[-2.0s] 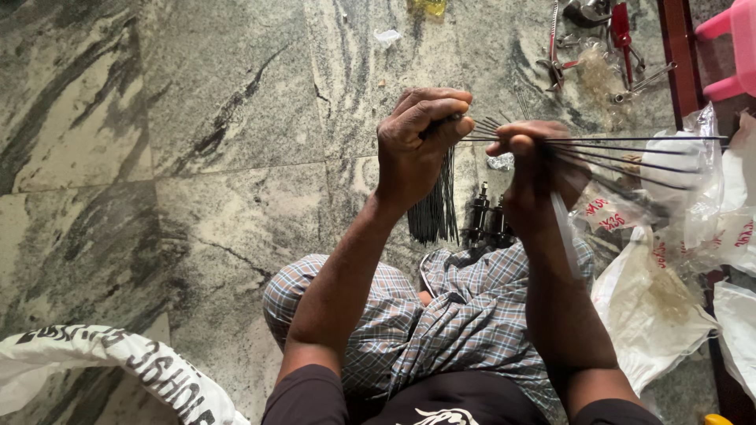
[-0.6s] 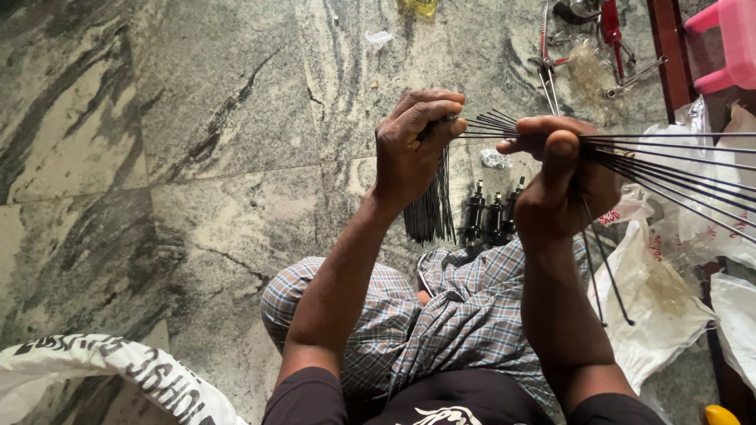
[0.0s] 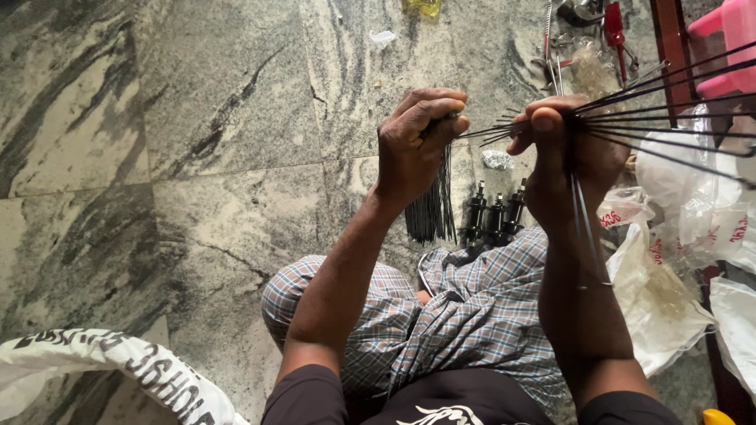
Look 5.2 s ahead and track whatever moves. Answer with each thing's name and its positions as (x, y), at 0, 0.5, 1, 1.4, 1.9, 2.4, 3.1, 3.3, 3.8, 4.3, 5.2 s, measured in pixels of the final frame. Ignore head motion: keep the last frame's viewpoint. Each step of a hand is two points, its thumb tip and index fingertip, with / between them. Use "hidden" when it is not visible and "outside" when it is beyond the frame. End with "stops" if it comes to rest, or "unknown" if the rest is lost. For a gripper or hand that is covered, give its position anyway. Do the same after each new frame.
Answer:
black bicycle wheel hub: (439, 125) (442, 124) (445, 127) (445, 129) (452, 133) (456, 141) (444, 124) (444, 119) (439, 119) (445, 127) (448, 128)
bunch of black spokes: (581, 119) (591, 107) (590, 111) (588, 102) (590, 94) (596, 98) (562, 103) (571, 89) (546, 122) (588, 108) (590, 93)
left hand: (468, 120)/(462, 106) (467, 122)/(462, 107) (473, 127)/(469, 112) (471, 127)/(467, 113) (476, 126)/(473, 115) (478, 129)/(476, 117) (467, 117)/(468, 104) (461, 109)/(463, 98) (464, 116)/(458, 99) (468, 122)/(465, 110) (469, 120)/(466, 108)
right hand: (537, 109)/(527, 115) (578, 93)/(559, 98) (567, 99)/(546, 97) (557, 90)/(546, 93) (556, 73)/(547, 80) (564, 80)/(555, 86) (534, 104)/(521, 96) (545, 93)/(535, 88) (527, 117)/(520, 117) (566, 99)/(545, 104) (569, 88)/(550, 83)

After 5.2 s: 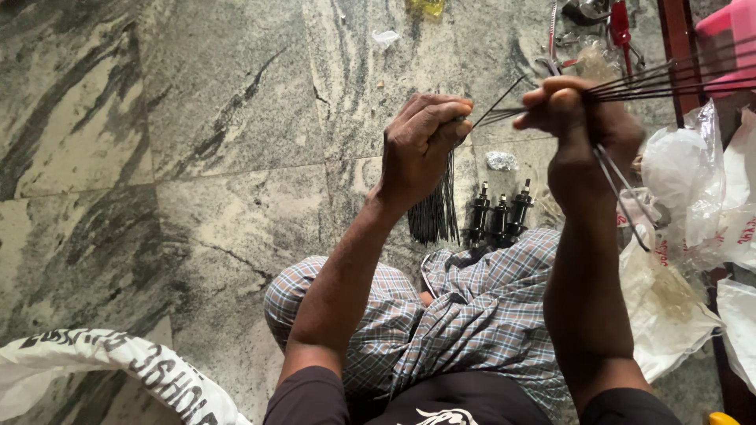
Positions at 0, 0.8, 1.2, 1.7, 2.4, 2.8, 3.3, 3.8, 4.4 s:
bunch of black spokes: (588, 96) (585, 113) (560, 105) (590, 95) (570, 88) (573, 100) (533, 111) (576, 88) (585, 122)
right hand: (567, 92)/(549, 86) (562, 105)/(543, 103) (512, 85)/(507, 99) (560, 91)/(541, 93) (557, 78)/(535, 85) (550, 96)/(529, 98) (498, 94)/(495, 112) (555, 83)/(536, 89) (560, 86)/(542, 79)

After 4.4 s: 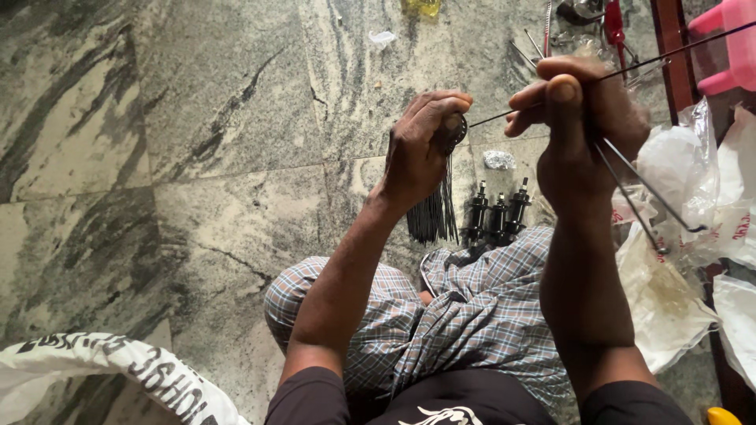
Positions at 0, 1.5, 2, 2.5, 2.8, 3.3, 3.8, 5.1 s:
black bicycle wheel hub: (452, 129) (459, 123) (459, 129) (457, 131) (457, 126) (458, 130) (461, 132) (444, 155)
bunch of black spokes: (587, 118) (493, 171) (514, 140) (476, 174) (473, 170) (500, 175) hidden hidden
left hand: (457, 116)/(466, 105) (461, 106)/(471, 103) (460, 116)/(473, 108) (455, 115)/(472, 112) (455, 116)/(468, 109) (454, 121)/(468, 112) (462, 121)/(470, 117) (456, 132)/(465, 128)
right hand: (561, 82)/(543, 76) (461, 171)/(458, 178) (470, 154)/(466, 162) (446, 175)/(449, 178) (443, 172)/(451, 172) (392, 212)/(393, 210) (456, 166)/(469, 129) (439, 177)/(437, 134)

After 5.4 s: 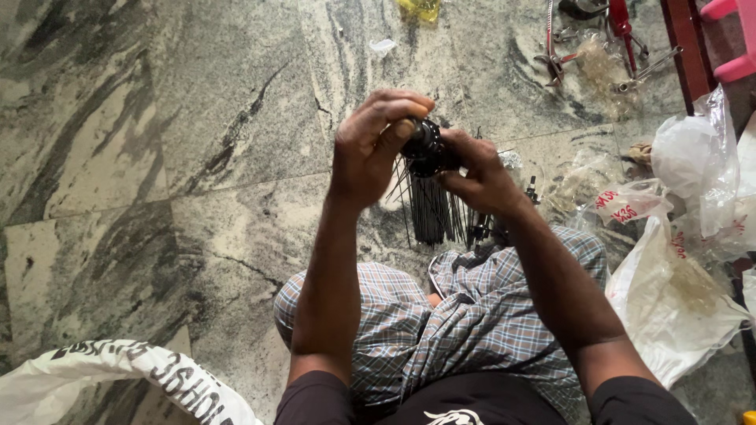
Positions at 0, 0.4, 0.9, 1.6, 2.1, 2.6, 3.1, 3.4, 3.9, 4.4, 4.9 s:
black bicycle wheel hub: (425, 146) (471, 105) (509, 165) (557, 235) (483, 187) (440, 171) (402, 166) (398, 175) (395, 179) (398, 180) (397, 192)
bunch of black spokes: hidden hidden hidden hidden hidden hidden (457, 182) (450, 180) (485, 173) (525, 147) (527, 136)
left hand: (414, 121)/(425, 111) (453, 182)/(454, 165) (392, 100)/(381, 103) (586, 112)/(556, 99) (487, 186)/(486, 142) (425, 145)/(419, 146) (352, 148)/(350, 146) (339, 145)/(339, 147) (333, 145)/(337, 148) (339, 145)/(341, 145) (340, 166)/(348, 168)
right hand: (439, 169)/(426, 139) (478, 130)/(473, 101) (503, 161)/(496, 130) (575, 170)/(536, 153) (501, 131)/(486, 136) (513, 110)/(511, 98) (441, 172)/(464, 159) (442, 174)/(450, 180) (477, 163)/(473, 170) (529, 138)/(522, 135) (526, 130)/(521, 137)

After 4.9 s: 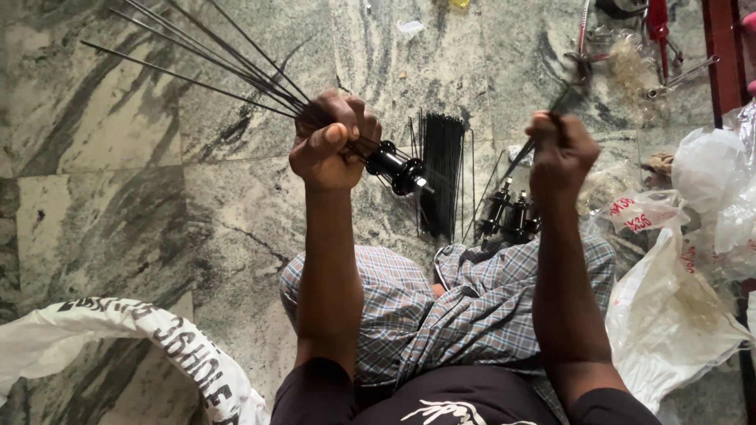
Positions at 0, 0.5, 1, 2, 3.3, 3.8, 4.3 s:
black bicycle wheel hub: (395, 168) (403, 187) (405, 183) (408, 177) (399, 154) (408, 156) (416, 141)
bunch of black spokes: (543, 123) (562, 233) (552, 233) (526, 215) (562, 180) (549, 168) (663, 138)
left hand: (335, 133)/(345, 137) (334, 142)/(347, 149) (344, 135)/(359, 141) (357, 131)/(373, 127) (334, 57)/(356, 84) (350, 57)/(367, 84) (326, 62)/(345, 90)
right hand: (543, 117)/(537, 124) (546, 240)/(543, 209) (534, 232)/(531, 205) (493, 202)/(495, 180) (521, 176)/(504, 169) (499, 162)/(488, 160) (622, 137)/(600, 127)

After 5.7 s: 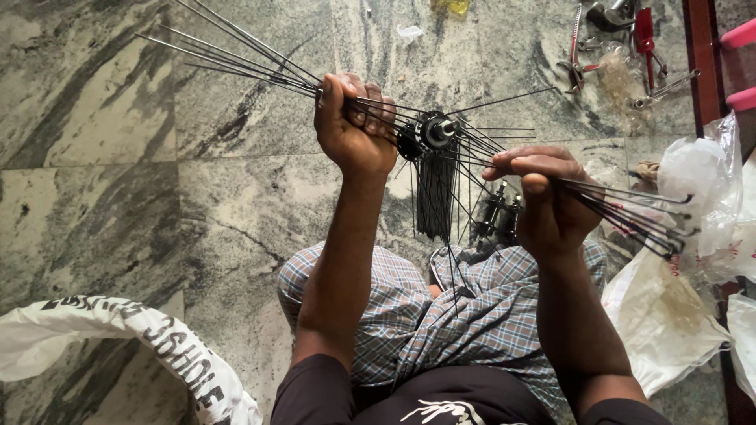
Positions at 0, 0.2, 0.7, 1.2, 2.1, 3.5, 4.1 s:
bunch of black spokes: (558, 183) (532, 184) (590, 162) (547, 178) (549, 196) (561, 193) (564, 202)
right hand: (530, 180)/(519, 162) (492, 161)/(495, 153) (582, 167)/(556, 151) (504, 150)/(500, 147) (521, 195)/(510, 179) (539, 195)/(519, 175) (540, 201)/(518, 182)

